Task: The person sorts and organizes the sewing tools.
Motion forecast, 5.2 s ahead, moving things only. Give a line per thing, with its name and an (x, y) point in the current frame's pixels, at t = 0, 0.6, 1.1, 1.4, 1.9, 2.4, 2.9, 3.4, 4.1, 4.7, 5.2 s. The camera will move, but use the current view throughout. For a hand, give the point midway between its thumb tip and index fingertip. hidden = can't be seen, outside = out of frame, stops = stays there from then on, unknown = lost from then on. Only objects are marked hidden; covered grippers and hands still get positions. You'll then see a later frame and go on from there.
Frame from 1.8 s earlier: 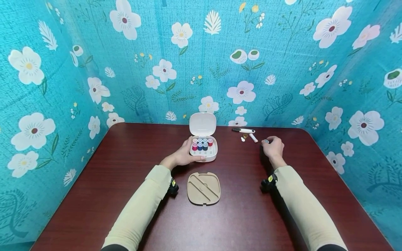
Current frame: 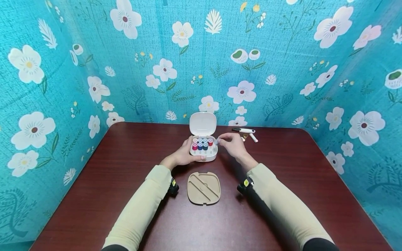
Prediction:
right hand: (222, 140) (218, 139) (215, 142) (215, 143) (214, 143) (213, 144) (214, 143) (211, 149) (207, 173) (205, 188) (206, 187)

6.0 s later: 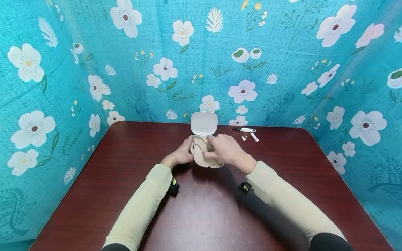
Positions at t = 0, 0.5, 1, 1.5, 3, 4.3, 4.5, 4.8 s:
beige divider tray: (208, 151) (205, 139) (204, 144) stops
right hand: (211, 152) (209, 138) (208, 142) (207, 144) (207, 145) (215, 145) (220, 143) (229, 140)

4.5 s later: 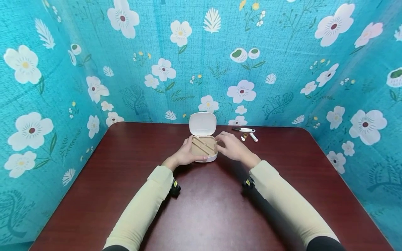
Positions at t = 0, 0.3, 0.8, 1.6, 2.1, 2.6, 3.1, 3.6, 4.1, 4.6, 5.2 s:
white needle tube: (254, 137) (254, 137) (253, 137) (253, 136) (252, 136) (251, 137) (243, 138) (232, 139) (218, 139) (209, 140) (210, 141)
right hand: (219, 143) (228, 140) (239, 140) (257, 136) (258, 138) (257, 140) (248, 140) (237, 141) (224, 141) (215, 141) (219, 139)

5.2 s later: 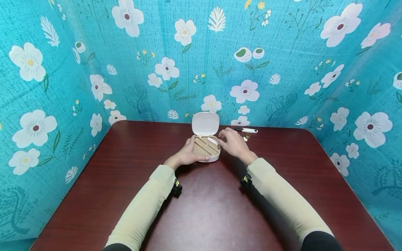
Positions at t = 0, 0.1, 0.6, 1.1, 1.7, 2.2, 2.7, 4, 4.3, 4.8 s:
gold thimble: (247, 136) (247, 136) (248, 136) (248, 136) (249, 140) (236, 146) (218, 147) (196, 148) stops
right hand: (222, 139) (225, 139) (242, 135) (251, 137) (252, 141) (239, 142) (222, 142) (205, 145) (219, 141) (248, 140)

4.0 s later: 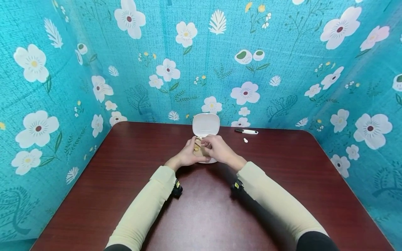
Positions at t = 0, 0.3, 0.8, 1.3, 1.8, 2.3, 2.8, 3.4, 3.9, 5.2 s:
small white needle threader: (246, 140) (246, 140) (246, 140) (245, 140) (238, 147) (218, 151) (207, 153) stops
right hand: (206, 146) (220, 142) (248, 141) (249, 142) (241, 148) (222, 151) (212, 154) (213, 152) (224, 142) (246, 133)

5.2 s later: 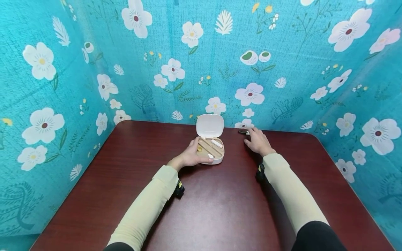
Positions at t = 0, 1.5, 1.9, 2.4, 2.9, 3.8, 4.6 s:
white thread snips with black tip: (249, 133) (240, 142) (235, 144) (225, 144) (218, 141) (211, 144) (209, 147)
right hand: (249, 134) (243, 139) (237, 139) (228, 139) (221, 137) (214, 143) (215, 146)

